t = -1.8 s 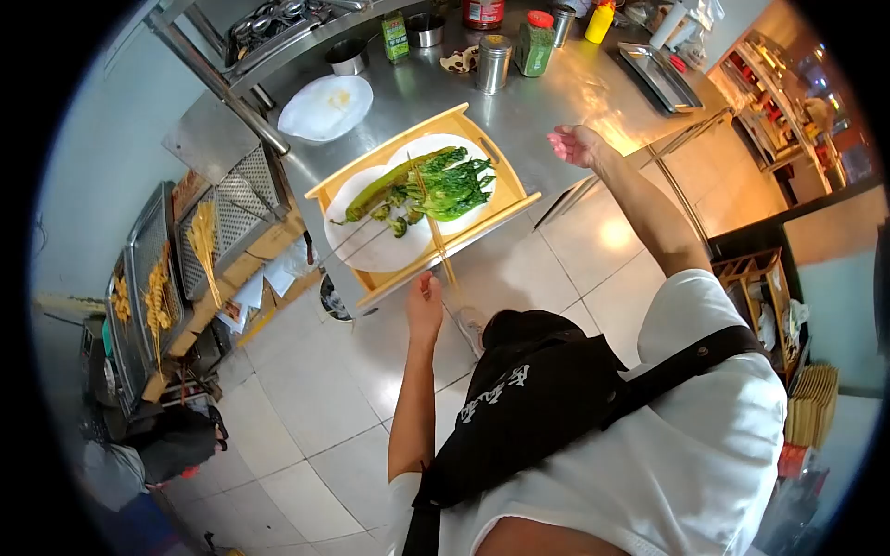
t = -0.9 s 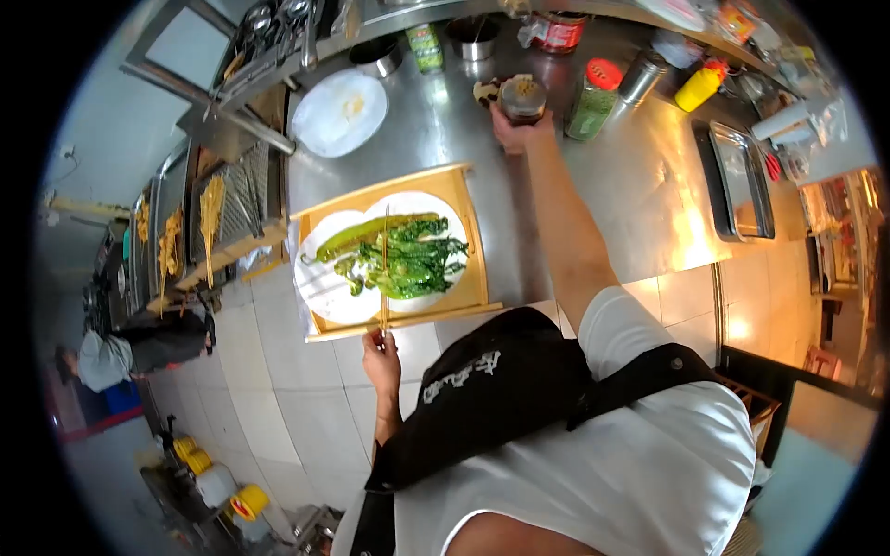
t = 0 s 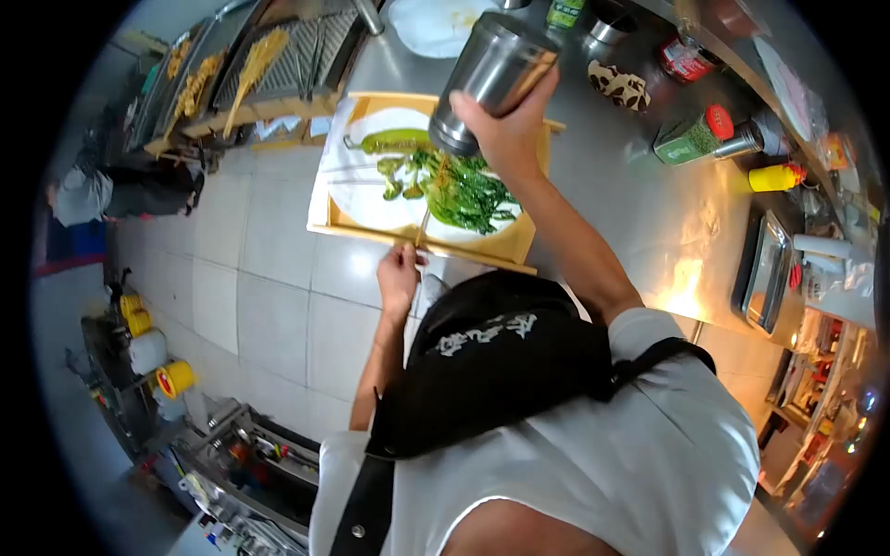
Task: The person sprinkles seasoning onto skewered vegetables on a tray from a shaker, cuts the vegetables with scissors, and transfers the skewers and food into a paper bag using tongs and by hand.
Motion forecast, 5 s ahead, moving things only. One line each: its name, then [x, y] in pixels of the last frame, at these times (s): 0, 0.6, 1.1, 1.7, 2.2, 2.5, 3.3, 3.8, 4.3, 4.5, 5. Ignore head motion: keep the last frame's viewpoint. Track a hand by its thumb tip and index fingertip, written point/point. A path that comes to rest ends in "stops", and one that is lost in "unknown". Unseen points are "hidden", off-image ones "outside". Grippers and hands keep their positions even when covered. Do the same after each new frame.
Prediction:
steel seasoning shaker: [489, 81] [515, 127] [460, 103] [497, 112] [462, 144] [479, 133] [507, 108] [450, 137] [420, 95] [365, 99] [384, 111]
skewered leafy greens: [467, 193] [458, 196] [450, 195] [464, 203] [453, 213] [445, 197] [452, 206] [449, 216] [422, 217] stops
left hand: [411, 241]/[418, 253] [409, 242]/[410, 245] [395, 228]/[398, 233] [421, 244]/[423, 247] [409, 231]/[412, 237] [401, 239]/[405, 244] [406, 272]/[410, 263] [424, 262]/[421, 249] [405, 262]/[400, 245] [336, 197]/[338, 178] [337, 189]/[336, 181]
right hand: [454, 100]/[529, 47] [475, 129]/[552, 81] [429, 113]/[507, 58] [472, 120]/[553, 70] [436, 147]/[512, 89] [463, 143]/[530, 86] [483, 109]/[563, 70] [431, 151]/[496, 82] [398, 109]/[477, 50] [349, 111]/[411, 36] [363, 120]/[422, 55]

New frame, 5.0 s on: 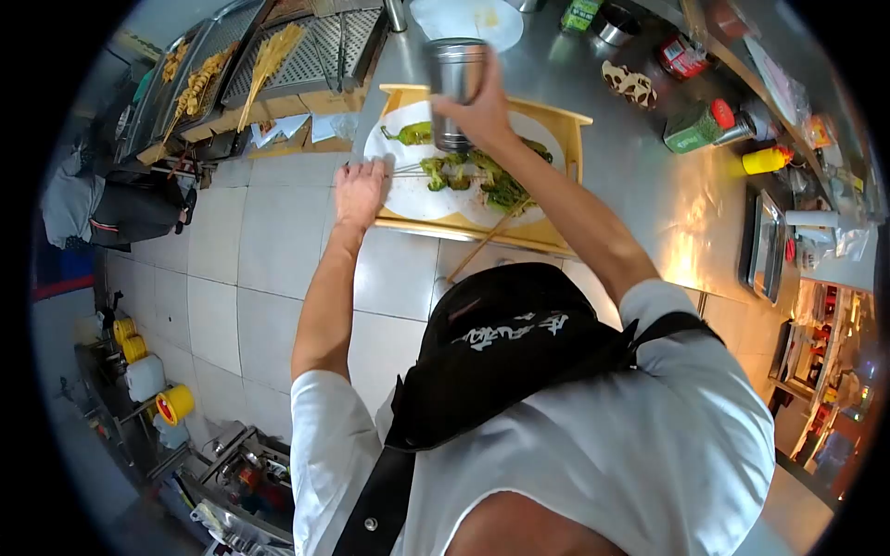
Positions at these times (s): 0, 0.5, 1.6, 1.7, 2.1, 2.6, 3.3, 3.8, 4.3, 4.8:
steel seasoning shaker: [456, 92] [518, 73] [474, 83] [499, 70] [467, 94] [514, 117] [588, 114] [570, 97] [533, 114] [546, 106]
skewered leafy greens: [508, 190] [508, 190] [508, 190] [508, 190] [508, 190] [508, 190] [530, 185] [511, 173] [493, 173] [496, 175]
broccoli skewers: [445, 172] [432, 165] [451, 171] [448, 171] [454, 171] [425, 174] [415, 175] stops
left hand: [379, 178]/[377, 170] [370, 196]/[368, 198] [406, 216]/[405, 218] [404, 214]/[403, 216] [410, 208]/[408, 208] [397, 229]/[393, 231] [479, 247]/[484, 233] [451, 228]/[456, 223] [438, 216]/[434, 207] [432, 215]/[430, 209]
right hand: [430, 100]/[486, 44] [493, 79]/[547, 42] [457, 89]/[519, 43] [467, 67]/[535, 29] [432, 102]/[494, 45] [494, 129]/[549, 75] [576, 107]/[614, 89] [551, 96]/[615, 70] [514, 112]/[570, 83] [525, 106]/[578, 74]

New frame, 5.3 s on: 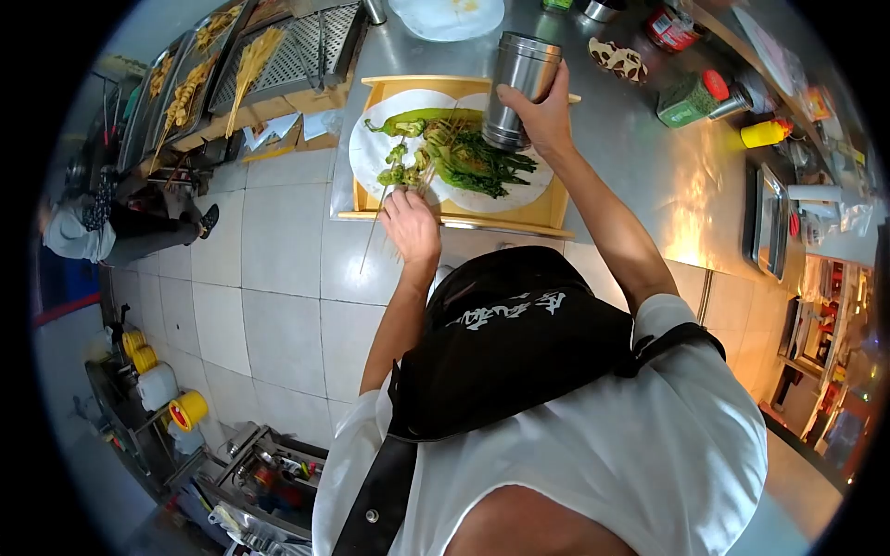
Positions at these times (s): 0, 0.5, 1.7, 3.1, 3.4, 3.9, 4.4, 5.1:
steel seasoning shaker: [520, 90] [519, 66] [483, 68] [628, 108] [561, 55] [423, 34] [487, 38] [445, 55]
left hand: [418, 199]/[414, 197] [460, 214]/[456, 212] [418, 198]/[421, 204] [431, 206]/[424, 193] [433, 203]/[429, 192] [468, 225]/[464, 209] [395, 187]/[394, 175] [366, 125]/[367, 124]
right hand: [500, 91]/[551, 55] [498, 68]/[548, 29] [454, 73]/[512, 20] [657, 101]/[634, 90] [546, 45]/[597, 32] [403, 45]/outside [455, 43]/[513, 11] [419, 58]/[487, 19]

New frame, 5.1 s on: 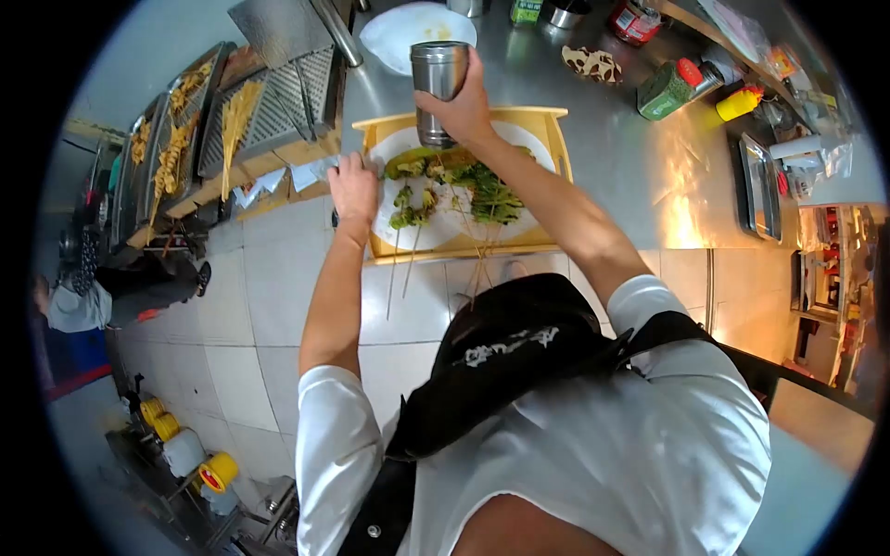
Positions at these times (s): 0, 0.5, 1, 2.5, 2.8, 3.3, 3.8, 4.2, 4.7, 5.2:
steel seasoning shaker: [439, 92] [547, 100] [589, 107] [399, 101] [505, 98] [520, 99] [402, 102] [490, 101] [632, 134] [638, 141]
long green pepper: [434, 160] [464, 152] [498, 137] [432, 172] [448, 167] [445, 169] [423, 173] [432, 170] [445, 169] [444, 169]
left hand: [369, 171]/[369, 170] [398, 147]/[400, 145] [490, 85]/[488, 80] [364, 177]/[361, 180] [364, 184]/[363, 187] [365, 175]/[364, 181] [361, 177]/[361, 180] [362, 177]/[360, 183] [361, 174]/[361, 179] [356, 178]/[353, 180]
right hand: [416, 99]/[473, 50] [534, 93]/[570, 77] [582, 97]/[604, 89] [375, 112]/[435, 49] [488, 96]/[559, 73] [500, 92]/[565, 78] [377, 113]/[434, 58] [491, 78]/[495, 80] [647, 141]/[610, 139] [648, 164]/[622, 139]

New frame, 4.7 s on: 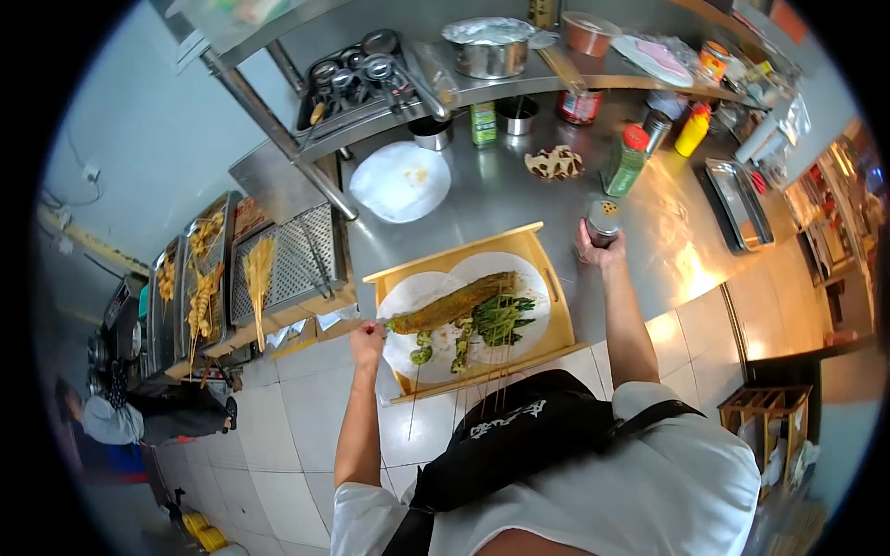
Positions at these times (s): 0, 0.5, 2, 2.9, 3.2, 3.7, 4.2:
red-handled scissors: [758, 181] [758, 181] hidden [775, 166] [752, 169] [765, 188] [792, 224]
left hand: [379, 323]/[380, 327] [376, 325]/[374, 327] [475, 504]/[474, 504] [645, 435]/[646, 438] [649, 386]/[646, 391] [646, 402]/[642, 405] [536, 478]/[539, 480]
right hand: [617, 222]/[586, 232] [624, 243]/[595, 231] [616, 311]/[613, 312] [760, 178]/[759, 173] [746, 181]/[745, 181] [757, 180]/[751, 180] [776, 219]/[778, 206]

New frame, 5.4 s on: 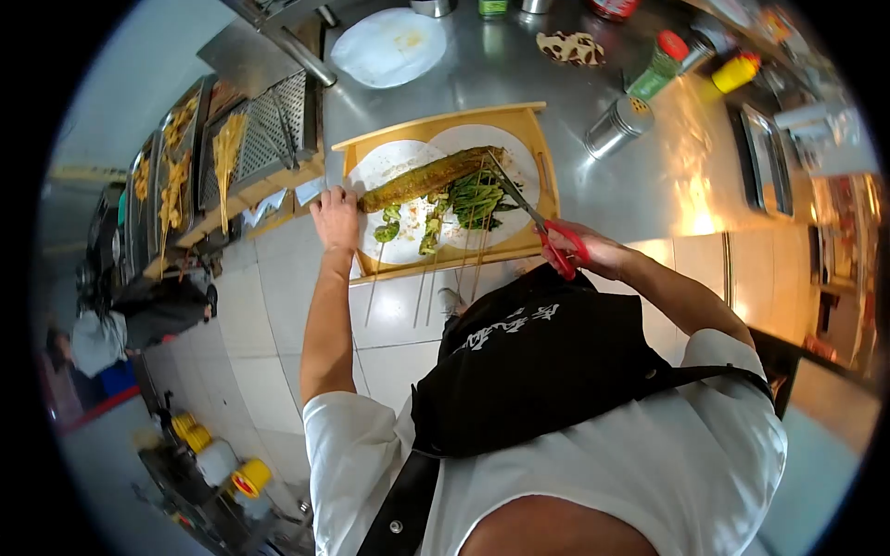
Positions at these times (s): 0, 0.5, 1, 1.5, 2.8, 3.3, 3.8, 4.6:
red-handled scissors: [540, 222] [490, 261] [482, 233] [483, 225] [487, 242] [459, 237] [463, 224] [468, 226]
long green pepper: [428, 177] [428, 175] [453, 145] [453, 149] [433, 157] [431, 162] stops
left hand: [349, 204]/[350, 199] [353, 170]/[355, 159] [418, 107]/[432, 88] [416, 111]/[439, 89] [391, 114]/[412, 97] [388, 133]/[407, 113] [360, 140]/[377, 119] [367, 149]/[375, 135]
right hand: [547, 232]/[533, 234] [498, 261]/[483, 277] [501, 222]/[470, 242] [496, 222]/[471, 229] [490, 245]/[475, 260] [467, 242]/[434, 241] [462, 240]/[444, 227] [465, 232]/[460, 242]

